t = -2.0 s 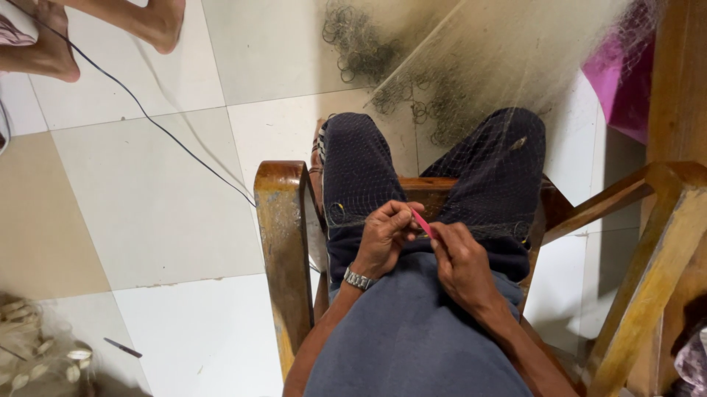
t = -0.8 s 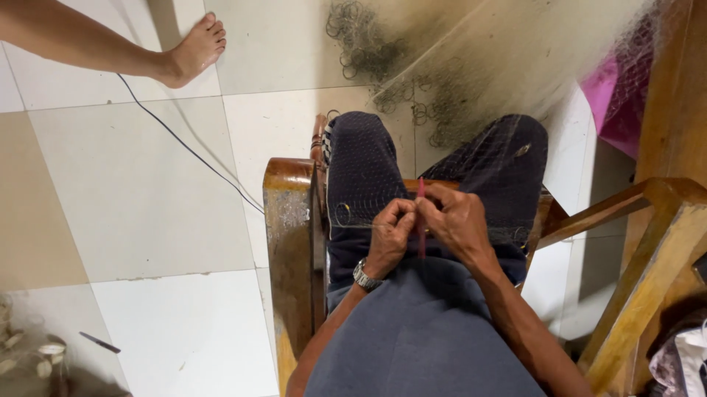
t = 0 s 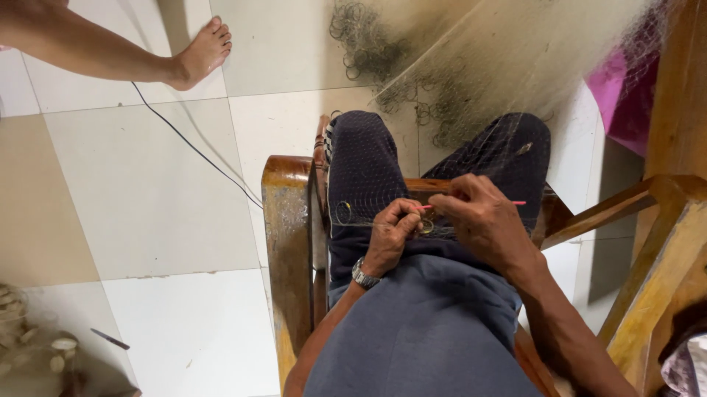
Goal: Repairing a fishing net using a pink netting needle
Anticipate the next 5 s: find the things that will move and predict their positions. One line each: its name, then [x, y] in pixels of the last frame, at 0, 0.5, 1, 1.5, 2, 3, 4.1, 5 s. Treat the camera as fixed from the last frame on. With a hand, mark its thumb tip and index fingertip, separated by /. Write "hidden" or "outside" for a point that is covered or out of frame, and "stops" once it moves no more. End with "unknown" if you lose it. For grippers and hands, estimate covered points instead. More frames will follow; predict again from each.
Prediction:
pink netting needle: [470, 205] [437, 223] [367, 177] [288, 184] [395, 89] [430, 43] [424, 63] [447, 97]
translucent fishing net: [497, 88] [496, 87] [504, 88] [502, 88] [504, 86] [519, 83] [515, 81] [520, 86]
left hand: [419, 213]/[419, 216] [417, 212]/[417, 216] [416, 215]/[414, 219] [408, 220]/[407, 221] [401, 215]/[400, 215] [409, 212]/[401, 215] [390, 214]/[392, 210] [396, 203]/[404, 191]
right hand: [443, 203]/[436, 205] [415, 230]/[409, 229] [373, 194]/[352, 175] [305, 201]/[274, 190] [398, 106]/[377, 97] [436, 50]/[409, 35] [423, 69]/[407, 62] [455, 106]/[427, 101]

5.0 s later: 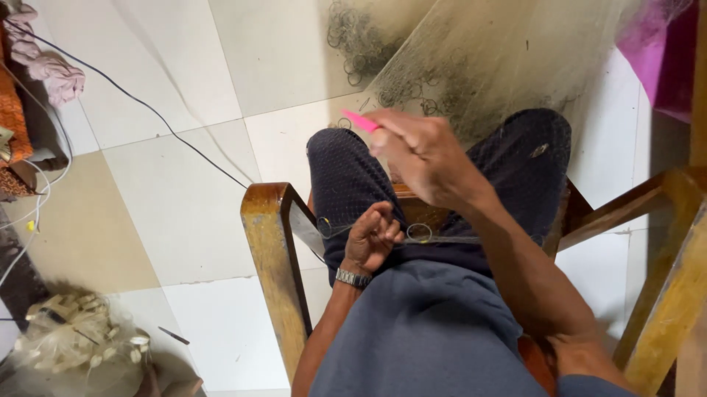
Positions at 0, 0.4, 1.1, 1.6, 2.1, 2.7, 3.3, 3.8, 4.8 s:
pink netting needle: [373, 129] [290, 142] [245, 139] [221, 199] [442, 219] [439, 224] [396, 203] [358, 148] [344, 88]
translucent fishing net: [497, 86] [487, 84] [469, 84] [478, 86] [468, 83] [453, 85] [445, 86] [452, 86] [456, 82]
left hand: [379, 216]/[388, 203] [397, 226]/[396, 220] [405, 223]/[400, 217] [402, 229]/[398, 225] [399, 222]/[401, 220] [398, 219]/[399, 217] [395, 220]/[395, 219] [392, 217]/[391, 218] [395, 211]/[391, 213]
right hand: [381, 137]/[356, 134] [299, 152]/[277, 140] [251, 147]/[234, 139] [234, 207]/[213, 191] [451, 227]/[434, 214] [444, 229]/[440, 225] [398, 204]/[394, 200] [356, 141]/[353, 144] [346, 88]/[340, 95]

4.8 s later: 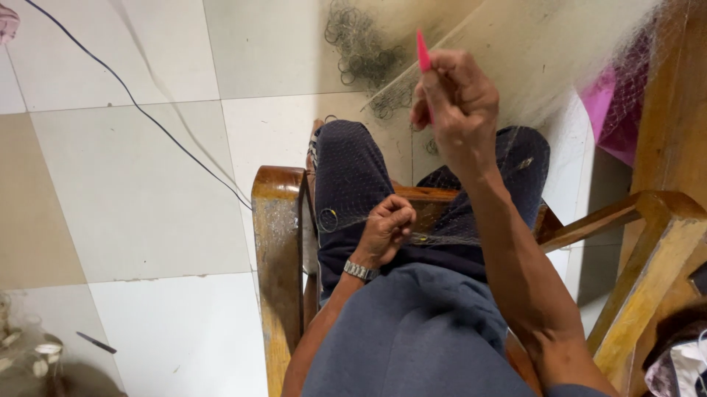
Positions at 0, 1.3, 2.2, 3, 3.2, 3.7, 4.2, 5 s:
pink netting needle: [426, 71] [338, 73] [393, 121] [424, 236] [424, 238] [418, 227] stops
translucent fishing net: [489, 90] [490, 93] [492, 91] [503, 103] stops
left hand: [411, 210]/[406, 212] [410, 211]/[412, 208] [407, 206]/[407, 207] [409, 211]/[408, 212] [409, 212]/[409, 214] [414, 210]/[414, 212] [413, 210]/[413, 214] [414, 221]/[415, 226]
right hand: [429, 71]/[421, 77] [357, 79]/[332, 67] [409, 136]/[392, 115] [427, 246]/[424, 242] [427, 247]/[424, 243] [417, 236]/[417, 232] stops

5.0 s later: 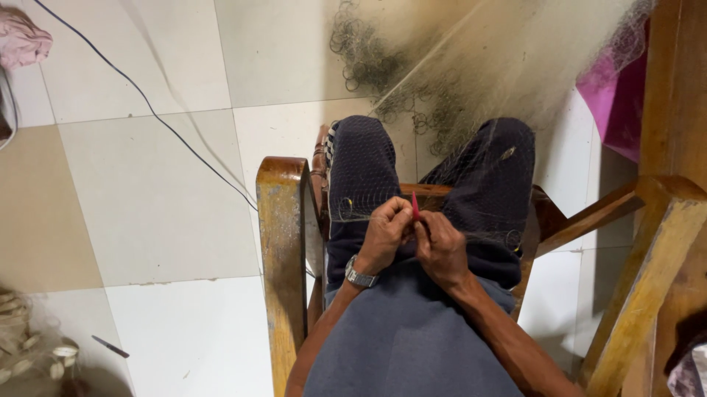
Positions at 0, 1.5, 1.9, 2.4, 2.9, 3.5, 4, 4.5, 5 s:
pink netting needle: [416, 216] [426, 231] [426, 222] [426, 235] [436, 194] [427, 130] [370, 79] [276, 98] [294, 60]
left hand: [410, 210]/[411, 215] [418, 213]/[420, 215] [421, 217]/[422, 220] [424, 221]/[424, 225] [421, 221]/[422, 224] [416, 212]/[417, 212] [413, 193]/[411, 196] [403, 197]/[398, 202] [395, 201]/[393, 200]
right hand: [415, 221]/[415, 218] [422, 240]/[421, 232] [423, 228]/[427, 215] [428, 216]/[429, 200] [443, 170]/[446, 169] [421, 122]/[406, 129] [364, 54]/[347, 63] [276, 108]/[259, 110] [303, 72]/[282, 75]

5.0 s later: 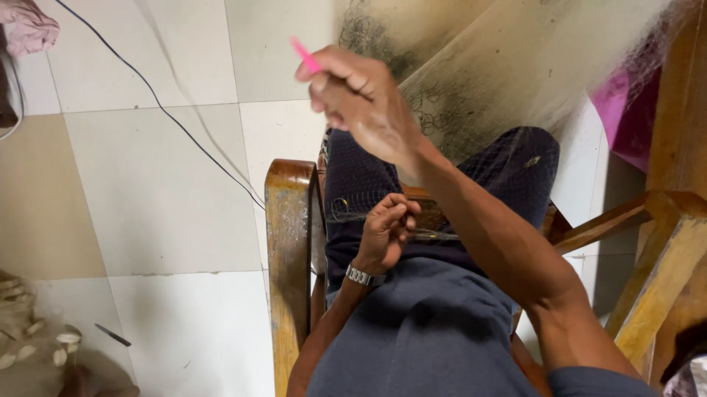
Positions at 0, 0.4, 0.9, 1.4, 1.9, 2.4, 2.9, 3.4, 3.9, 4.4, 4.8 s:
pink netting needle: [315, 68] [266, 147] [260, 162] [265, 159] [270, 175] [448, 136] [375, 147] [455, 183] [456, 220] [448, 218] [424, 206]
left hand: [405, 207]/[403, 206] [405, 212]/[402, 207] [414, 214]/[411, 211] [413, 215]/[411, 214] [414, 214]/[408, 220] [419, 209]/[418, 215] [423, 208]/[421, 215] [423, 207]/[419, 214] [421, 208]/[418, 216] stops
right hand: [323, 80]/[303, 83] [271, 156]/[256, 158] [270, 167]/[251, 165] [282, 165]/[265, 164] [289, 169]/[274, 175] [468, 141]/[453, 136] [387, 137]/[385, 142] [467, 183]/[453, 181] [464, 223]/[456, 216] [453, 221]/[451, 214] [431, 210]/[427, 193]

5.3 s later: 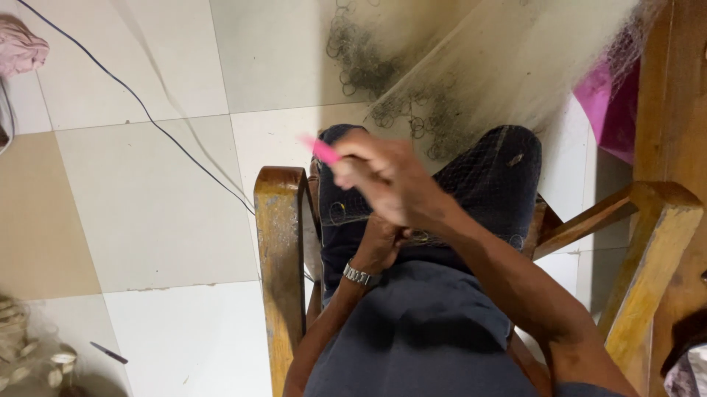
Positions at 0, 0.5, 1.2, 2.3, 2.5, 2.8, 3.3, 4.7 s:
pink netting needle: [333, 158] [317, 81] [258, 117] [271, 150] [268, 155] [260, 166] [265, 182] [410, 241]
translucent fishing net: [489, 96] [475, 92] [477, 96] [492, 98] [490, 98] [491, 99] [492, 99] [501, 102]
left hand: [411, 218]/[411, 211] [394, 201]/[392, 207] [395, 220]/[394, 219] [403, 225]/[401, 215] [402, 222]/[400, 220] [407, 217]/[404, 218] [401, 227]/[398, 231] [403, 210]/[404, 214]
right hand: [344, 165]/[333, 170] [320, 83]/[319, 101] [260, 125]/[261, 136] [286, 155]/[281, 161] [282, 161]/[278, 166] [275, 170]/[265, 175] [284, 194]/[274, 189] [407, 233]/[406, 229]

